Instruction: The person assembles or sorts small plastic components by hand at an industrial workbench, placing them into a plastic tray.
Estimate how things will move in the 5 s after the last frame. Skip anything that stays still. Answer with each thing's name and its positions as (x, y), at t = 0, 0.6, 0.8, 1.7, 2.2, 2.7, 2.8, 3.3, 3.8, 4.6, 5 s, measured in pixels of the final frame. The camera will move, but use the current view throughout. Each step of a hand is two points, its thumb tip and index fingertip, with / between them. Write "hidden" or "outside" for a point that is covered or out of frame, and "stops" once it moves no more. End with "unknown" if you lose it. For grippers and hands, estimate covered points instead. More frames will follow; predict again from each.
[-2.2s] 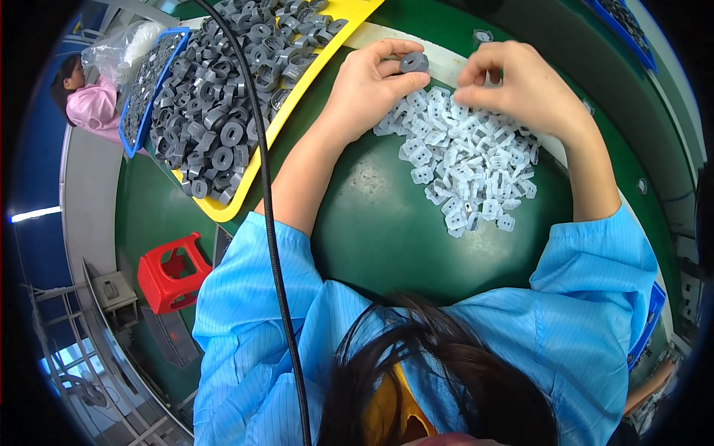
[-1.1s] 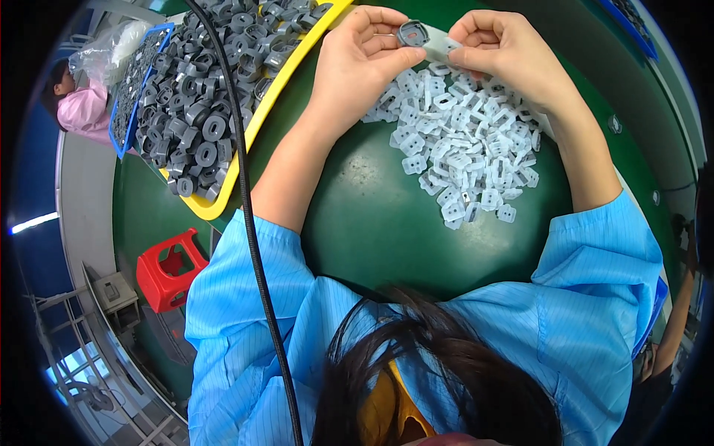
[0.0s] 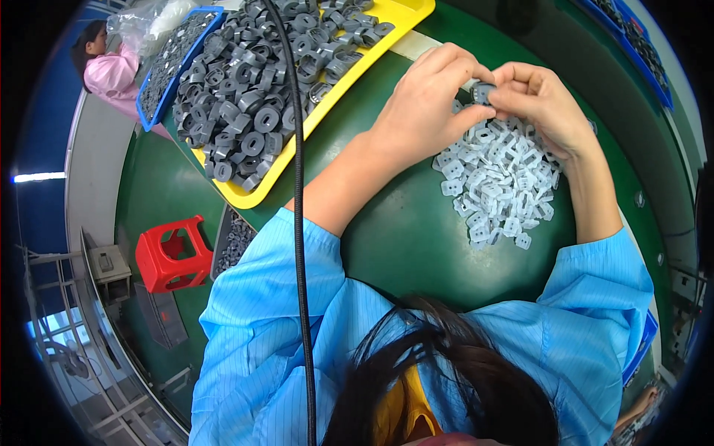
gray round plastic housing: (483, 95) (503, 89) (528, 68) (655, 199) stops
gray round plastic housing: hidden hidden hidden (451, 41) (491, 75) (497, 81) (500, 80) (498, 80) (561, 79) (612, 122) (612, 122)
gray round plastic housing: hidden hidden hidden (384, 39) (445, 83) (462, 91) (465, 93) (459, 87) (460, 87) (444, 74) (450, 61)
white square plastic insert: (483, 95) (504, 88) (524, 66) hidden hidden hidden hidden hidden hidden hidden hidden
white square plastic insert: hidden hidden hidden (479, 88) (471, 68) hidden hidden hidden (512, 63) hidden hidden
left hand: (485, 109)/(484, 78) (499, 103)/(498, 68) (357, 25)/(393, 13) (421, 49)/(414, 21) (468, 88)/(455, 56) (480, 101)/(483, 73) (482, 106)/(486, 77) (475, 104)/(476, 64) (478, 90)/(466, 73) (449, 87)/(447, 63) (467, 79)/(459, 55)
right hand: (491, 99)/(491, 96) (511, 81)/(494, 66) (522, 68)/(519, 57) (492, 98)/(485, 80) (478, 76)/(482, 72) (482, 82)/(477, 80) (486, 86)/(484, 86) (490, 95)/(487, 74) (520, 58)/(511, 49) (546, 133)/(548, 123) (503, 76)/(496, 70)

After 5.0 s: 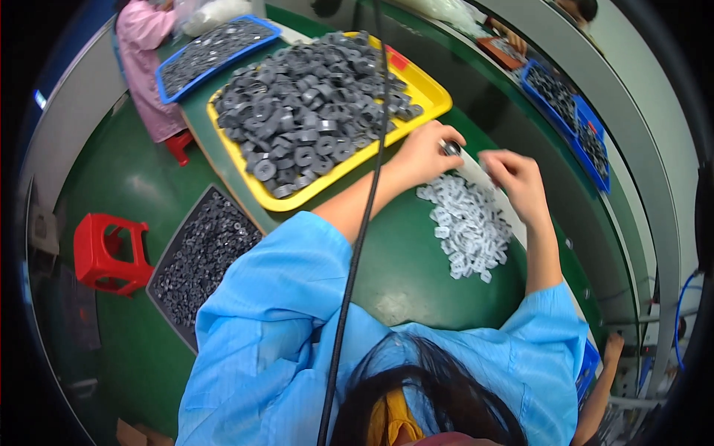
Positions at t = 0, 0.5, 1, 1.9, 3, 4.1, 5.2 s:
gray round plastic housing: (451, 148) (470, 146) (473, 159) (485, 161) (502, 161) (546, 204) (546, 204)
white square plastic insert: hidden (467, 147) (452, 155) (462, 163) (498, 160) hidden hidden
white square plastic insert: hidden hidden hidden hidden hidden (470, 174) (471, 150)
left hand: (459, 163)/(457, 146) (450, 165)/(450, 144) (458, 169)/(457, 151) (465, 178)/(470, 156) (394, 116)/(387, 99) (447, 159)/(441, 151) (462, 156)/(468, 135)
right hand: (487, 164)/(481, 160) (474, 149)/(468, 146) (464, 157)/(468, 155) (466, 161)/(462, 159) (496, 163)/(499, 154) (470, 178)/(474, 173) (474, 157)/(475, 156)

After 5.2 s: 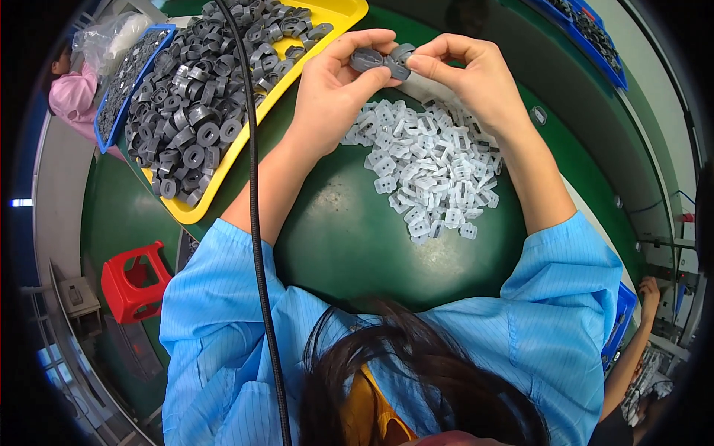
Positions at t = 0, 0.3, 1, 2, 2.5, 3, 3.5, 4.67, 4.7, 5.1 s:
gray round plastic housing: (402, 55) (410, 72) (412, 67) hidden hidden (578, 140) stops
gray round plastic housing: (395, 70) (395, 80) (392, 91) (374, 59) (392, 67) (398, 73) (414, 88) hidden hidden (573, 141)
gray round plastic housing: (366, 60) (376, 71) (362, 76) (363, 79) (376, 82) (388, 85) (389, 91) (394, 73) (392, 76) (401, 75)
white square plastic insert: hidden hidden hidden hidden (414, 72) (400, 72) (417, 88) hidden hidden hidden
left hand: (390, 69)/(393, 38) (393, 83)/(404, 48) (399, 72)/(404, 59) (374, 58)/(381, 38) (402, 85)/(402, 55) (407, 88)/(415, 30) (411, 104)/(422, 68) (405, 85)/(402, 60) (408, 91)/(405, 62) (409, 95)/(403, 59)
right hand: (413, 65)/(417, 64) (414, 72)/(412, 63) (414, 80)/(414, 65) (433, 109)/(452, 102) (420, 74)/(425, 77) (405, 75)/(415, 74) (421, 84)/(419, 83) (482, 78)/(482, 57) (475, 89)/(471, 67) (468, 103)/(479, 102)

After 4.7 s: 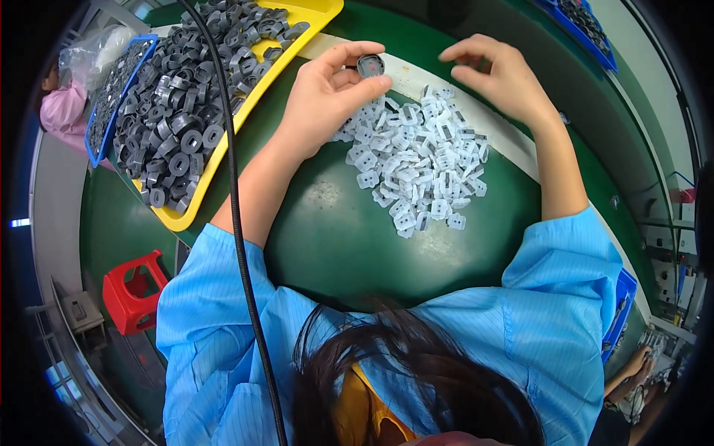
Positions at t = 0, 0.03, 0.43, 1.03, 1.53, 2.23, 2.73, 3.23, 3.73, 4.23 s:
gray round plastic housing: (370, 66) (369, 69) (377, 67) (380, 67) (394, 78) (404, 64) (410, 66) (445, 69) (480, 75) (514, 84)
gray round plastic housing: hidden hidden hidden hidden hidden hidden hidden (359, 68) (364, 55) (382, 60)
white square plastic insert: hidden hidden hidden (379, 67) (390, 78) (401, 65) (408, 66) hidden hidden hidden
left hand: (381, 77)/(377, 51) (384, 82)/(381, 54) (386, 87)/(378, 50) (389, 85)/(376, 55) (396, 98)/(399, 64) (404, 89)/(411, 46) (396, 87)/(411, 44) (359, 76)/(372, 57) (362, 59)/(363, 48) (387, 79)/(387, 42)
right hand: (462, 64)/(462, 43) (455, 76)/(451, 54) (450, 90)/(461, 89) (388, 73)/(396, 67) (394, 76)/(393, 75) (415, 61)/(401, 41) (422, 59)/(405, 44) (465, 94)/(452, 82) (404, 62)/(402, 64) (397, 60)/(401, 54)

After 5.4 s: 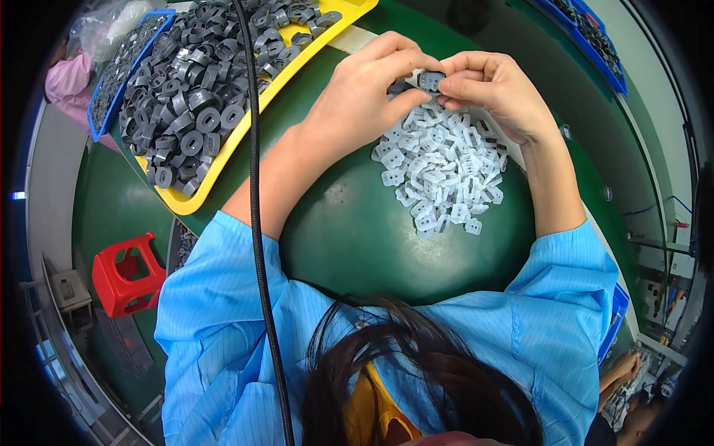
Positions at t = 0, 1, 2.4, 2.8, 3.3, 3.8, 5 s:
gray round plastic housing: (431, 80) (433, 84) (658, 199) stops
gray round plastic housing: (397, 86) hidden (393, 67) (415, 69) (439, 70) (455, 76) hidden
white square plastic insert: hidden hidden (414, 65) (421, 84) hidden hidden hidden
left hand: (421, 96)/(433, 68) (417, 101)/(438, 72) (419, 89)/(419, 62) (419, 98)/(410, 70) (426, 113)/(424, 82) (430, 115)/(425, 77) (410, 99)/(418, 71)
right hand: (441, 83)/(436, 74) (433, 92)/(428, 69) (428, 72)/(422, 67) (438, 91)/(442, 83) (443, 95)/(448, 87) (435, 93)/(445, 90) (413, 90)/(420, 79)

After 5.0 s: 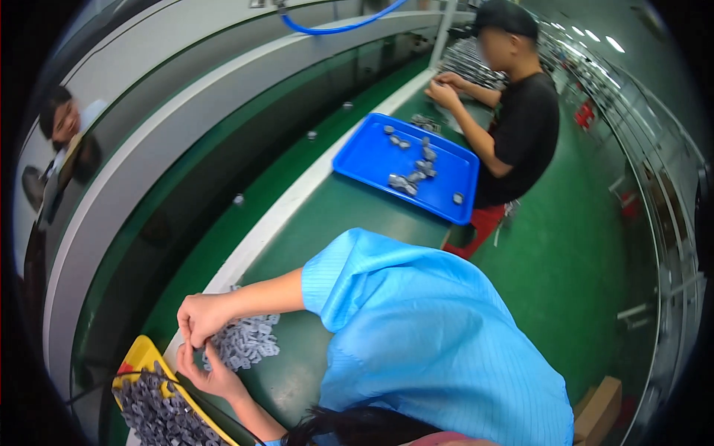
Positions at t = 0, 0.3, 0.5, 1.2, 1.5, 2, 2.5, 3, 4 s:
gray round plastic housing: hidden hidden (182, 289) (183, 264) stops
gray round plastic housing: hidden hidden hidden (151, 379) (180, 339) (187, 343) (194, 336) (192, 331) (196, 327)
left hand: (205, 346)/(190, 342) (224, 335)/(206, 330) (231, 334)/(214, 325) (160, 381)/(152, 382) (177, 342)/(177, 336) (193, 337)/(183, 329) (202, 333)/(187, 333) (203, 332)/(186, 326) (207, 329)/(188, 323)
right hand: (200, 346)/(194, 339) (216, 331)/(209, 332) (198, 273)/(194, 262) (198, 278)/(195, 276) (209, 313)/(206, 316) (213, 322)/(217, 305) (199, 315)/(203, 311) (195, 327)/(197, 323) (194, 319)/(196, 321)

